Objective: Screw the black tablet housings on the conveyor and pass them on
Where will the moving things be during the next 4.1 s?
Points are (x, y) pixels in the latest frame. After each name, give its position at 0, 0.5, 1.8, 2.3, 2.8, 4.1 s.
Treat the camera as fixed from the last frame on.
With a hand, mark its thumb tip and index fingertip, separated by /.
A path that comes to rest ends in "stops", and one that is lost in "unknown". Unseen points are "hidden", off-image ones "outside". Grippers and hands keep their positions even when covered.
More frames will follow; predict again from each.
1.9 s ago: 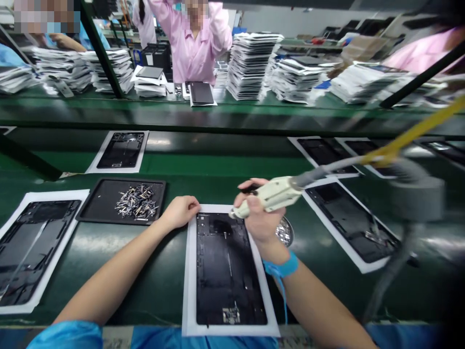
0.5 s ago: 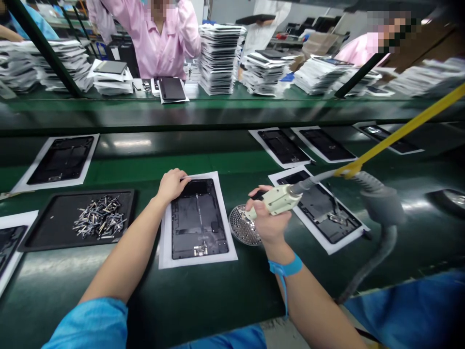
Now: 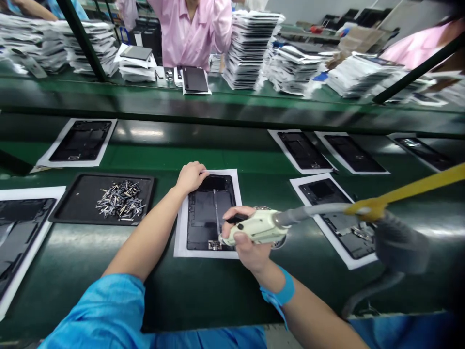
pale green electric screwdriver: (260, 229) (246, 230) (279, 213) (298, 209) (318, 203) (306, 200)
black tablet housing on white sheet: (211, 212) (211, 211) (153, 142) stops
black tablet housing on white sheet: (303, 151) (303, 151) (303, 151) (317, 134) hidden (224, 275)
left hand: (208, 173)/(205, 175) (208, 173)/(205, 174) (264, 155)/(254, 160) (272, 148)/(264, 147) unknown
right hand: (236, 232)/(232, 216) (218, 236)/(220, 220) (260, 218)/(263, 205) unknown

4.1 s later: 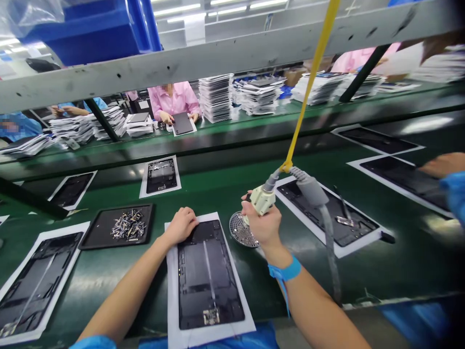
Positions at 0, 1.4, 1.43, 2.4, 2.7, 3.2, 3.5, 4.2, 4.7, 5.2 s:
left hand: (197, 221)/(196, 225) (209, 222)/(210, 221) (208, 223)/(209, 219) (140, 236)/(141, 241) (134, 235)/(134, 238) (180, 231)/(172, 239) (184, 231)/(179, 237) (186, 229)/(179, 238) (186, 229)/(175, 234) (186, 227)/(183, 230)
right hand: (242, 201)/(245, 197) (242, 203)/(246, 199) (242, 203)/(246, 199) (242, 204)/(245, 207) (241, 203)/(245, 202) (242, 203)/(245, 202) (242, 203)/(245, 202) (243, 202)/(247, 199) (244, 201)/(249, 197) (245, 198)/(250, 194)

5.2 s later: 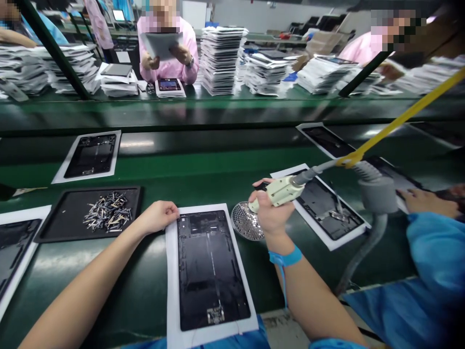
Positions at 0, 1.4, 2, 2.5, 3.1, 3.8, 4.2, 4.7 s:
pale green electric screwdriver: (282, 191) (285, 195) (189, 195) (189, 194) (291, 199) (278, 197) (278, 197) (261, 218)
black tablet housing on white sheet: (211, 267) (211, 267) (211, 267) (211, 267) (210, 264) (211, 264) (211, 264) (204, 216)
left hand: (180, 216)/(177, 219) (178, 217)/(177, 219) (181, 217)/(173, 221) (181, 217)/(175, 221) (185, 214)/(182, 215) (202, 210)/(198, 203) (202, 209)/(197, 211) (196, 179)/(193, 182)
right hand: (257, 190)/(262, 185) (256, 191)/(260, 186) (168, 203)/(173, 192) (171, 202)/(178, 190) (262, 196)/(267, 189) (252, 196)/(259, 189) (252, 196)/(259, 189) (237, 220)/(237, 207)

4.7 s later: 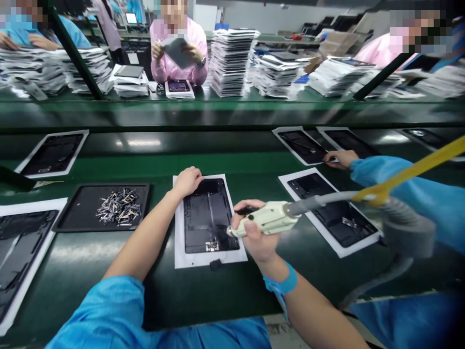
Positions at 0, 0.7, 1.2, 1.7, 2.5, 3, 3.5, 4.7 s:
pale green electric screwdriver: (269, 218) (239, 229) (260, 223) (308, 210) (294, 210) (288, 207) (283, 204) (292, 206)
black tablet housing on white sheet: (210, 214) (206, 215) (211, 218) (230, 214) (212, 138) (150, 147) stops
black tablet housing on white sheet: (18, 252) (18, 252) (18, 252) (18, 252) (18, 252) (18, 252) outside hidden
left hand: (203, 178)/(200, 181) (203, 178)/(201, 180) (188, 199)/(177, 198) (177, 210)/(176, 208) (164, 147)/(165, 154) (93, 203)/(97, 203) outside (41, 229)/(66, 216)
right hand: (245, 219)/(245, 206) (215, 234)/(215, 221) (234, 227)/(233, 214) (277, 207)/(281, 202) (268, 207)/(269, 202) unknown

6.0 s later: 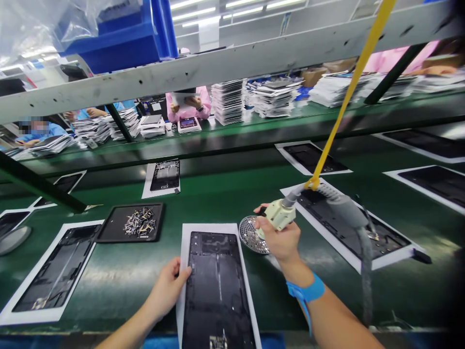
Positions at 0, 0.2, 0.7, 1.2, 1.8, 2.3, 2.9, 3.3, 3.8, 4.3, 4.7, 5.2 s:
left hand: (193, 267)/(193, 268) (179, 257)/(178, 259) (145, 219)/(146, 220) (152, 222)/(153, 224) (157, 214)/(156, 221) (148, 213)/(142, 222) (193, 239)/(184, 249) (193, 238)/(195, 239) (196, 242)/(195, 249) (191, 240)/(191, 246) (194, 246)/(194, 246) (195, 235)/(196, 236)

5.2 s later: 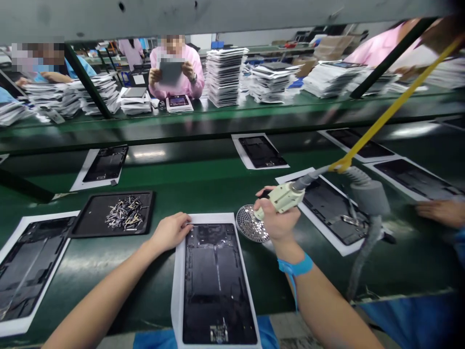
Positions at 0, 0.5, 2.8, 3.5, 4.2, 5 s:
pale green electric screwdriver: (285, 198) (289, 196) (201, 204) (280, 198) stops
black tablet housing on white sheet: (217, 280) (217, 280) (217, 280) (208, 222) stops
left hand: (188, 226)/(189, 226) (188, 224)/(190, 228) (187, 225)/(186, 230) (201, 186)/(200, 189) stops
right hand: (260, 197)/(265, 191) (263, 194)/(267, 190) (183, 210)/(188, 200) (255, 199)/(261, 192) stops

